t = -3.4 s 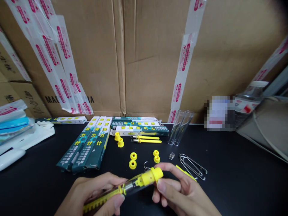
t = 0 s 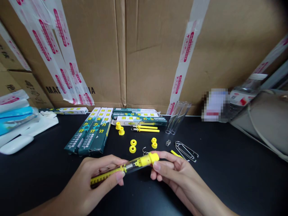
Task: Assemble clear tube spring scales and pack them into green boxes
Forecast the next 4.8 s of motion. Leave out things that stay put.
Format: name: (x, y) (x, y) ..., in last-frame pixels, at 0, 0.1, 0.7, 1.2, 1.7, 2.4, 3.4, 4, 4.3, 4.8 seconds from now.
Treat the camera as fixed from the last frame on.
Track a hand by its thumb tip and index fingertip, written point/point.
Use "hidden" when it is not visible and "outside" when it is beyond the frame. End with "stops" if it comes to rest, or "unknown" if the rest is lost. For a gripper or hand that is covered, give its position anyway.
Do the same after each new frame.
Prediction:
left hand: (125, 171)/(129, 171) (125, 171)/(129, 171) (125, 171)/(130, 166) (124, 173)/(131, 167) (125, 172)/(130, 169) (124, 170)/(128, 171) (128, 179)/(132, 159) (124, 175)/(132, 160) (127, 172)/(132, 158) (125, 174)/(134, 158)
right hand: (151, 162)/(148, 154) (152, 163)/(149, 158) (152, 162)/(147, 150) (151, 160)/(155, 166) (151, 163)/(149, 157) (152, 161)/(146, 150) (151, 155)/(147, 147) (150, 155)/(148, 152) (152, 154)/(147, 145) (153, 158)/(151, 149)

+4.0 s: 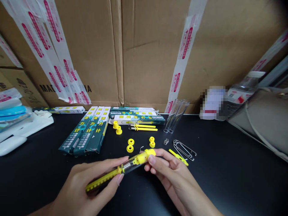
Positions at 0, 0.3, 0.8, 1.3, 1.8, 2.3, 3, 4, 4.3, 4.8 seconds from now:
clear tube spring scale with yellow caps: (120, 170) (121, 168) (121, 169) (121, 169) (120, 169) (119, 171) (118, 167) (114, 164) (113, 167) (109, 168)
U-shaped metal wire handle: (184, 149) (184, 149) (184, 149) (184, 149) (184, 149) (184, 149) (184, 149) (187, 152) (193, 147) (158, 164)
left hand: (120, 176)/(129, 161) (123, 173)/(129, 158) (122, 175)/(131, 159) (122, 175)/(131, 158) (112, 175)/(126, 167) (107, 179)/(127, 172) (117, 175)/(124, 158) (119, 173)/(122, 153) (123, 176)/(127, 160) (116, 171)/(127, 164)
right hand: (147, 155)/(146, 152) (149, 155)/(145, 145) (150, 158)/(148, 149) (151, 157)/(148, 143) (150, 161)/(146, 149) (150, 161)/(146, 149) (147, 160)/(144, 149) (183, 145)/(187, 151) (186, 142)/(184, 144) (156, 156)/(162, 155)

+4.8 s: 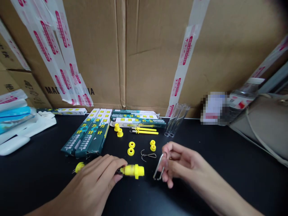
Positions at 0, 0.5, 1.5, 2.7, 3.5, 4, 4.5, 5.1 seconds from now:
clear tube spring scale with yellow caps: (110, 170) (102, 176) (109, 172) (108, 173) (110, 174) (110, 174) (110, 177) (110, 182)
U-shaped metal wire handle: (159, 167) (149, 165) (144, 172) (144, 174) (145, 179) (146, 180) (146, 178) (146, 184)
left hand: (118, 173)/(128, 166) (113, 174)/(122, 175) (129, 169)/(132, 169) (140, 178)/(129, 173) (139, 177)/(132, 168) (141, 178)/(134, 169) (138, 172)/(133, 173) (133, 177)/(135, 184)
right hand: (158, 159)/(163, 158) (148, 163)/(146, 164) (145, 171)/(137, 170) (150, 169)/(139, 165) (151, 179)/(141, 167) (151, 178)/(142, 165) (150, 177)/(145, 179) (145, 187)/(149, 203)

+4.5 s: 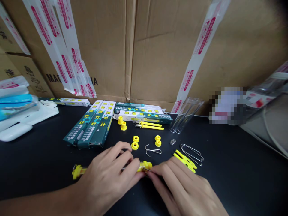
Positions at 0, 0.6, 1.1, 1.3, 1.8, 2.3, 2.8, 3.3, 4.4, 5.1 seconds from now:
clear tube spring scale with yellow caps: (112, 170) (114, 175) (113, 176) (113, 177) (113, 176) (115, 174) (116, 175) (115, 175) (112, 169) (110, 168)
U-shaped metal wire handle: (152, 174) (151, 180) (153, 178) (153, 175) (151, 168) (153, 164) (154, 164) (154, 164) (150, 166) hidden
left hand: (144, 167)/(137, 167) (139, 172)/(139, 179) (140, 171)/(140, 177) (141, 171)/(139, 179) (140, 170)/(139, 179) (141, 175)/(143, 177) (141, 175)/(142, 176) (140, 177)/(144, 174) (131, 159)/(137, 153) (137, 156)/(137, 152)
right hand: (156, 173)/(149, 175) (149, 183)/(153, 199) (153, 172)/(161, 198) (149, 168)/(164, 193) (149, 159)/(166, 184) (149, 156)/(162, 178) (150, 154)/(160, 180) (152, 154)/(159, 182) (151, 161)/(151, 181) unknown

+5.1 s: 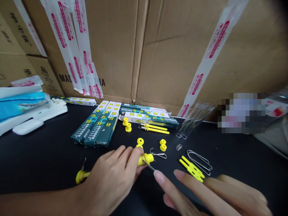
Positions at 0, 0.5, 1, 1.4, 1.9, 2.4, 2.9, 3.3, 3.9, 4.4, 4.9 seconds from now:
clear tube spring scale with yellow caps: (115, 168) (115, 169) (116, 168) (118, 171) (119, 176) (119, 178) (121, 176) (120, 174) (119, 173) (118, 173) (118, 177)
U-shaped metal wire handle: hidden hidden (157, 173) (163, 172) (165, 177) (163, 174) (166, 174) (161, 169) (161, 167) (161, 168) (159, 171)
left hand: (142, 159)/(142, 155) (145, 162)/(141, 157) (147, 169)/(141, 161) (152, 174)/(145, 165) (148, 176)/(146, 165) (152, 183)/(145, 178) (154, 183)/(148, 169) (152, 178)/(144, 169) (152, 179)/(149, 160) (148, 174)/(146, 164) (149, 179)/(150, 164)

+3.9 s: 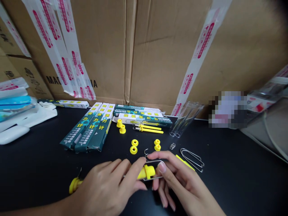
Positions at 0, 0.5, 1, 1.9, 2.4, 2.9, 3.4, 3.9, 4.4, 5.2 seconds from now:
clear tube spring scale with yellow caps: (112, 179) (111, 180) (111, 183) (140, 151) (141, 144) (149, 137) (152, 131) (147, 138) (155, 148) (162, 154)
U-shaped metal wire handle: (155, 169) (155, 170) (153, 173) (177, 149) (178, 145) (186, 142) (192, 151) (184, 141) (180, 142) (177, 146)
left hand: (145, 182)/(143, 163) (141, 178)/(141, 166) (143, 183)/(144, 167) (113, 149)/(111, 152) (107, 143)/(119, 130) (99, 128)/(107, 131) (91, 118)/(95, 119) (105, 127)/(108, 132) (111, 142)/(111, 153) (112, 153)/(117, 162)
right hand: (156, 162)/(145, 160) (150, 170)/(144, 162) (151, 185)/(142, 167) (166, 154)/(167, 143) (176, 140)/(164, 139) (182, 136)/(175, 139) (188, 133)/(179, 136) (188, 132)/(177, 132) (176, 147)/(178, 138) (184, 147)/(167, 137)

